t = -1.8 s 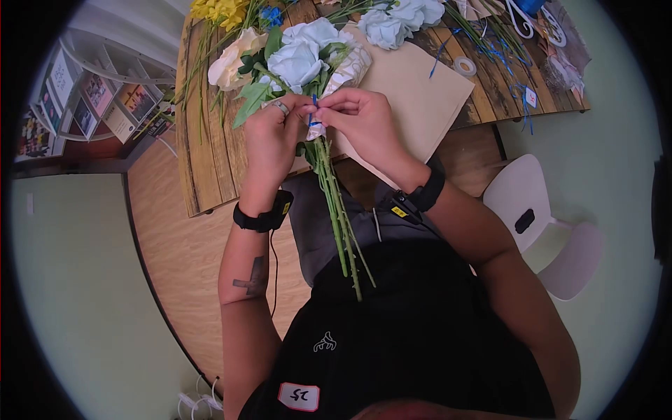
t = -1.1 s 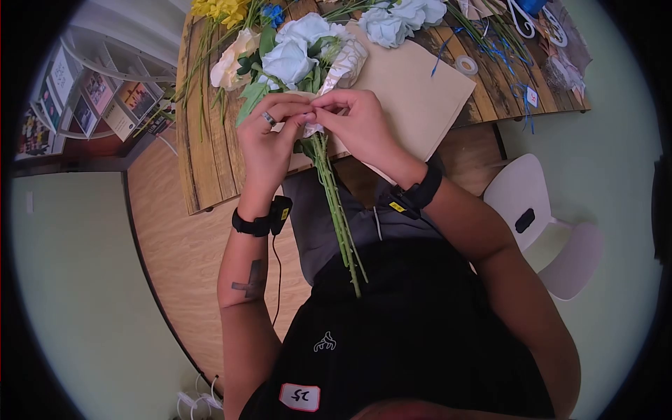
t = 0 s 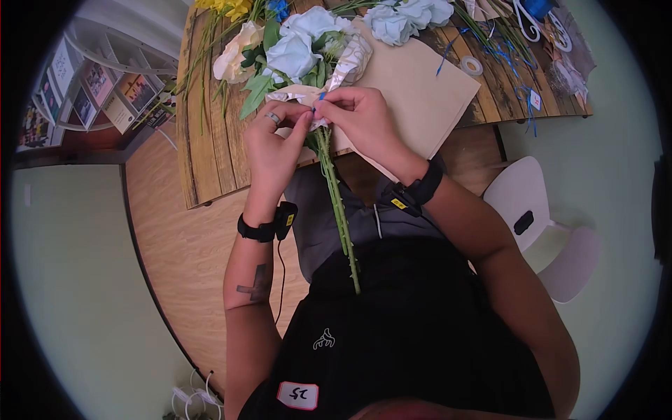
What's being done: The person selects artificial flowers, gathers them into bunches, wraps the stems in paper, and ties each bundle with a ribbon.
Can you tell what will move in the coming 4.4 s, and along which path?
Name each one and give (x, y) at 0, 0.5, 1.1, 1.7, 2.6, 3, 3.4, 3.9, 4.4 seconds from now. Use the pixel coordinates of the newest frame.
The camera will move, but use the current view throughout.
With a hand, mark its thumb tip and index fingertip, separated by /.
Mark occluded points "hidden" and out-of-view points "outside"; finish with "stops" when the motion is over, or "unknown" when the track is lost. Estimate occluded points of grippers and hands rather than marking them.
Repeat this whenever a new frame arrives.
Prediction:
left hand: (307, 115)/(306, 113) (311, 115)/(308, 110) (306, 117)/(307, 114) (299, 109)/(305, 110) (314, 101)/(312, 97) (309, 101)/(307, 100) (307, 112)/(304, 113) (312, 115)/(309, 110) (314, 115)/(311, 113)
right hand: (319, 107)/(316, 106) (322, 107)/(318, 104) (336, 107)/(332, 105) (347, 96)/(341, 100) (325, 107)/(321, 101) (318, 113)/(316, 108) (318, 113)/(316, 109) (321, 112)/(318, 108) (331, 105)/(325, 97)

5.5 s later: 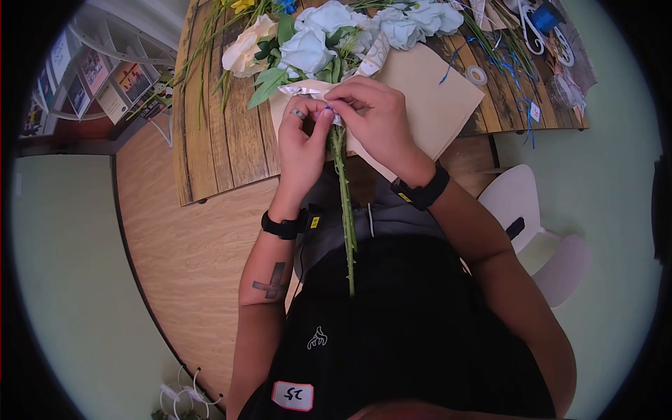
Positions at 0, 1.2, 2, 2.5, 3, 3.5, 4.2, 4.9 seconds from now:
right hand: (336, 102)/(332, 95) (333, 114)/(331, 105) (341, 109)/(339, 108) (337, 113)/(333, 105) (334, 113)/(330, 107) (336, 109)/(331, 104) (334, 110)/(329, 106) (333, 112)/(329, 109)

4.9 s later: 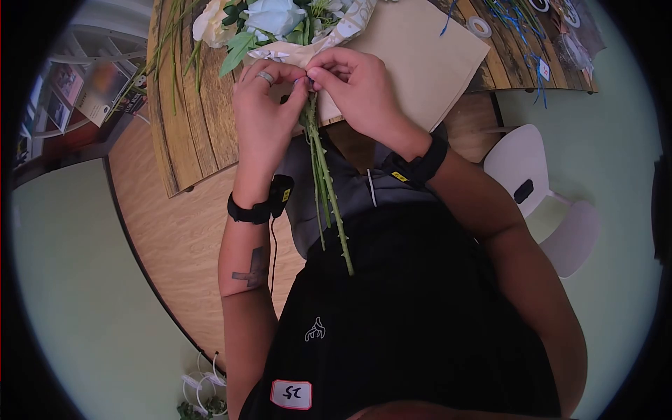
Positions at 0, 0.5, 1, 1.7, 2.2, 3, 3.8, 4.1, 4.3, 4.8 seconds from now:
left hand: (305, 82)/(301, 77) (304, 82)/(298, 76) (296, 87)/(292, 81) (296, 78)/(289, 67) (294, 73)/(281, 63) (293, 70)/(282, 66) (291, 74)/(282, 72) (281, 78)/(273, 73) (290, 148)/(282, 138) (345, 161)/(342, 149)
right hand: (315, 73)/(310, 71) (315, 77)/(313, 72) (312, 84)/(312, 78) (310, 86)/(313, 79) (311, 83)/(316, 77) (319, 80)/(329, 73) (319, 81)/(330, 75) (321, 76)/(326, 71) (348, 62)/(343, 63) (332, 93)/(326, 90)

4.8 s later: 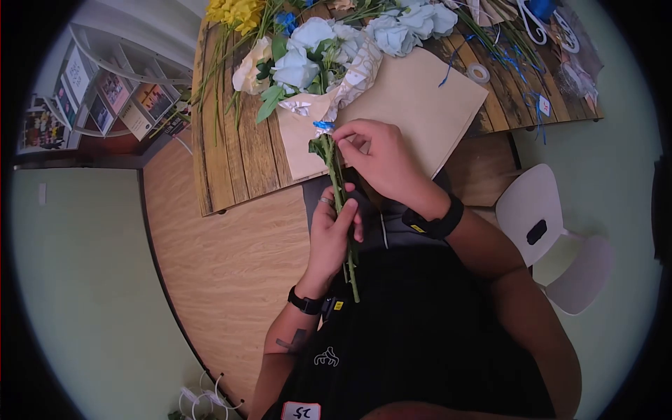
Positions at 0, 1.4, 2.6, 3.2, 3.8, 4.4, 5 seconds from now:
wrapped bouquet of pale blue and peach roses: (314, 82) hidden outside outside hidden outside outside
short blue ribbon tie: (323, 126) hidden (256, 70) outside outside outside outside
left hand: (355, 199)/(353, 190) (290, 224)/(279, 195) (203, 114)/(208, 88) outside (238, 36)/(244, 26) (244, 59)/(260, 51) (246, 59)/(260, 52)
right hand: (344, 142)/(340, 140) outside (330, 132)/(278, 161) (349, 96)/(340, 96) outside outside outside

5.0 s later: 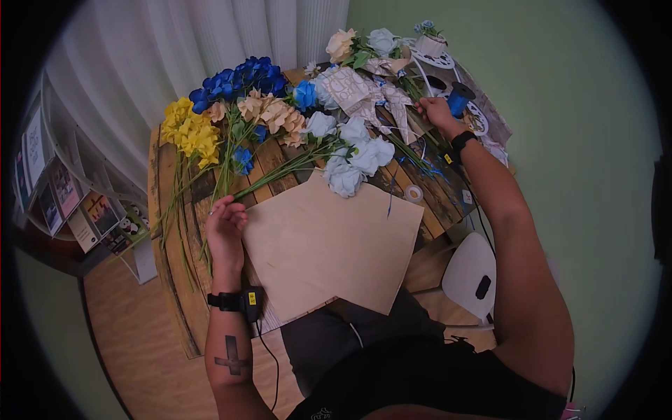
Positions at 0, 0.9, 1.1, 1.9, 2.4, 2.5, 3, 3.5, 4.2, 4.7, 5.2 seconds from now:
stack of brown paper sheets: (330, 244) (330, 244) (330, 244) (335, 252) (326, 261) (321, 266) (308, 273) (310, 267) stops
dark blue hydrangea bunch: (239, 83) (239, 83) (239, 83) (239, 83) (239, 83) (239, 83) (239, 83) (239, 83) (239, 83) (237, 80) (240, 56)
left hand: (220, 205)/(230, 197) (218, 207)/(230, 198) (219, 206)/(233, 199) (290, 264)/(284, 241) (287, 287)/(270, 263) (280, 288)/(260, 263) (265, 298)/(259, 278) (265, 279)/(242, 259) (254, 250)/(243, 233) (232, 202)/(219, 198) (191, 150)/(194, 158)
right hand: (419, 99)/(416, 108) (439, 185)/(433, 183) (414, 199)/(408, 197) (404, 231)/(401, 227) (402, 261)/(400, 241) (395, 271)/(393, 250) (377, 277)/(374, 261) (377, 248)/(374, 238) (382, 222)/(380, 216) (386, 222)/(386, 217) (389, 223)/(388, 219)

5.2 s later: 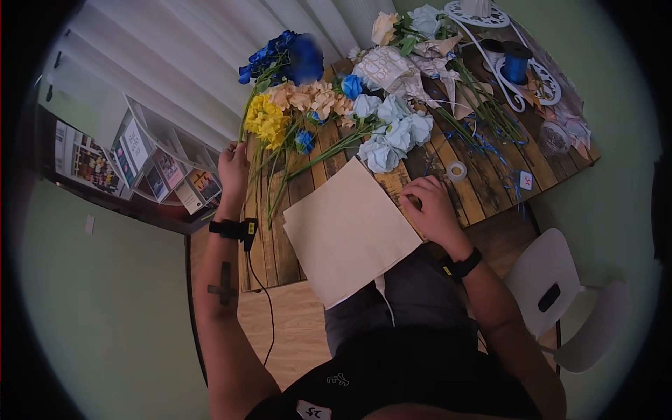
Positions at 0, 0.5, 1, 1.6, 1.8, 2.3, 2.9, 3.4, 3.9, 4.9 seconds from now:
dark blue hydrangea bunch: (281, 60) (194, 19) (229, 46) (255, 67) (297, 70) (306, 75) stops
yellow hydrangea bunch: (267, 120) (267, 120) (267, 120) (267, 120) (267, 120) (267, 120) (263, 120) (214, 93) (182, 100) (255, 60)
left hand: (242, 143)/(246, 148) (215, 169)/(227, 169) (213, 189)/(222, 190) (241, 154)/(248, 154) (267, 156)/(271, 157) (252, 182)/(246, 178) (239, 173)/(238, 173) (202, 162)/(209, 158) (191, 173)/(198, 166) (241, 118)/(245, 113)

